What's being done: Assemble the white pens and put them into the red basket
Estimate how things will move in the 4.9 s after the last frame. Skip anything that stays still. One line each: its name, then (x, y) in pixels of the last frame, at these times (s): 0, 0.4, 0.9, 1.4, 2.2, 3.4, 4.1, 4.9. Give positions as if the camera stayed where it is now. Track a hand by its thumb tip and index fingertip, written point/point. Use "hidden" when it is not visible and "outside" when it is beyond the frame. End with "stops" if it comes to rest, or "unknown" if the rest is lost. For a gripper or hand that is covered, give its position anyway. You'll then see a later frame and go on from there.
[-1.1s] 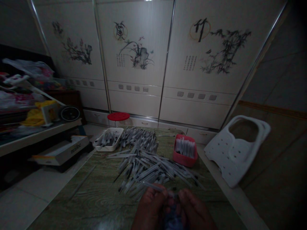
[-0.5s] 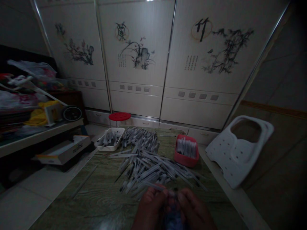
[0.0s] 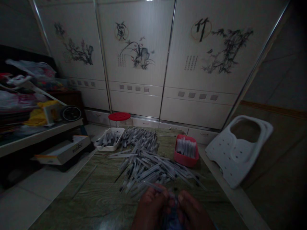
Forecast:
white translucent pen: (159, 190) (159, 188) (159, 187) (148, 176) (151, 174) (153, 175) (175, 187) (174, 188)
left hand: (168, 190)/(164, 192) (167, 190)/(164, 191) (167, 189)/(165, 192) (155, 178)/(155, 179) (154, 182)/(152, 180) (151, 183)/(152, 180) (164, 193)/(166, 197) (165, 193)/(166, 196)
right hand: (179, 192)/(178, 211) (177, 194)/(177, 210) (176, 193)/(176, 213) (190, 184)/(189, 196) (182, 189)/(177, 189) (181, 187)/(179, 183) (193, 176)/(193, 178) (185, 179)/(186, 184)

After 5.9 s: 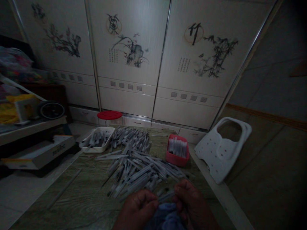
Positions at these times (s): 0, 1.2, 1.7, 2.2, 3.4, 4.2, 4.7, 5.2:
white translucent pen: (166, 195) (163, 186) (178, 143) (176, 143) hidden hidden hidden hidden
white translucent pen: hidden hidden hidden hidden hidden hidden (126, 180) (108, 178)
left hand: (161, 201)/(156, 206) (159, 196)/(159, 192) unknown
right hand: (174, 185)/(178, 191) (162, 188)/(161, 198) (183, 146)/(183, 149) (180, 143)/(182, 143) (149, 182)/(144, 179) (154, 178)/(151, 176) (135, 179)/(134, 181) (137, 162)/(139, 159)

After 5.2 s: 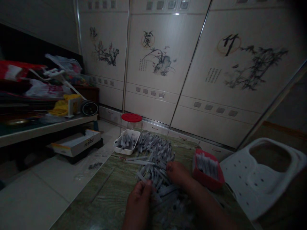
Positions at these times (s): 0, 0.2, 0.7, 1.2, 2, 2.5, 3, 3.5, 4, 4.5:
white translucent pen: (148, 185) (147, 184) (145, 183) (150, 184) (189, 209) (200, 218) (199, 218) (200, 221) (202, 217) (189, 207)
thin black ink refill: hidden hidden (162, 170) (182, 183) (223, 203) (233, 215) (231, 217) (225, 219) hidden hidden
left hand: (153, 181)/(154, 190) (153, 179)/(154, 189) (151, 179)/(152, 189) (156, 182)/(158, 185) (193, 218)/(194, 210) (198, 226)/(204, 217) (195, 224)/(200, 219) (196, 228)/(203, 222) (199, 229)/(198, 225) (189, 213)/(188, 212)
right hand: (166, 172)/(167, 169) (165, 174)/(166, 170) (169, 173)/(172, 174) (194, 188)/(193, 193) (248, 210)/(246, 210) (263, 214)/(250, 209) (258, 215)/(245, 206) (244, 214)/(238, 205) (221, 223)/(210, 209) (216, 217)/(208, 213)

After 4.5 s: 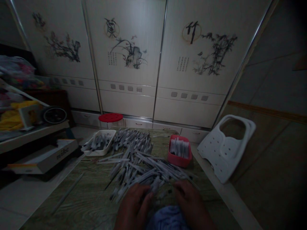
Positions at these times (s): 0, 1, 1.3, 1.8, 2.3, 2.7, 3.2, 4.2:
white translucent pen: (153, 189) (161, 194) (161, 194) (160, 194) (160, 195) (162, 196) (163, 198) (166, 200)
left hand: (151, 194)/(153, 194) (156, 202)/(160, 197) (157, 202)/(160, 198) (157, 202)/(160, 198) (157, 203)/(160, 201) (157, 203)/(160, 203) (158, 206)/(161, 205) (159, 208)/(161, 207)
right hand: (178, 191)/(172, 189) (174, 183)/(172, 184) (173, 185)/(171, 186) (172, 186)/(170, 186) (171, 187)/(170, 191) (171, 188)/(172, 194) (174, 188)/(175, 200) (174, 191)/(180, 206)

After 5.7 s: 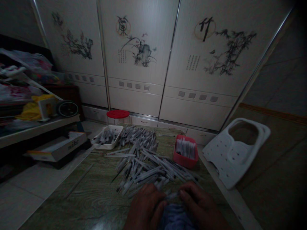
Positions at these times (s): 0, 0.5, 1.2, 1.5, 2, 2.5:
white translucent pen: (171, 196) (170, 194) (182, 192) (180, 194) (178, 193) (177, 191)
left hand: (164, 203)/(167, 205) (164, 201)/(166, 203) (147, 189)/(149, 190) (156, 202)/(159, 204) (158, 203)/(162, 205) (159, 199)/(162, 198)
right hand: (181, 191)/(180, 198) (177, 190)/(175, 196) (197, 181)/(199, 195) (194, 181)/(195, 194) (192, 182)/(194, 196) (195, 180)/(195, 192)

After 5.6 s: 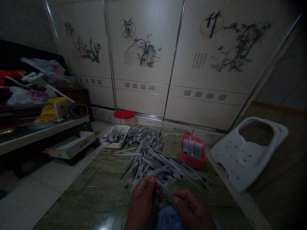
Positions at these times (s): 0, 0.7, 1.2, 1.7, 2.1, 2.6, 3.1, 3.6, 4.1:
white translucent pen: (165, 188) (187, 165) (194, 146) (192, 147) hidden hidden hidden hidden hidden
left hand: (156, 177)/(159, 178) (146, 169)/(146, 167) (134, 166)/(136, 166) (131, 166)/(134, 166) (130, 166)/(132, 167) (123, 165)/(125, 166) (121, 165)/(124, 165) (125, 173)/(129, 169) (139, 184)/(144, 183)
right hand: (173, 196)/(171, 200) (197, 177)/(194, 179) (202, 150)/(202, 151) (199, 152)/(198, 153) (190, 172)/(190, 175) (175, 191)/(173, 194) (173, 173)/(171, 171) (174, 173)/(174, 174) unknown

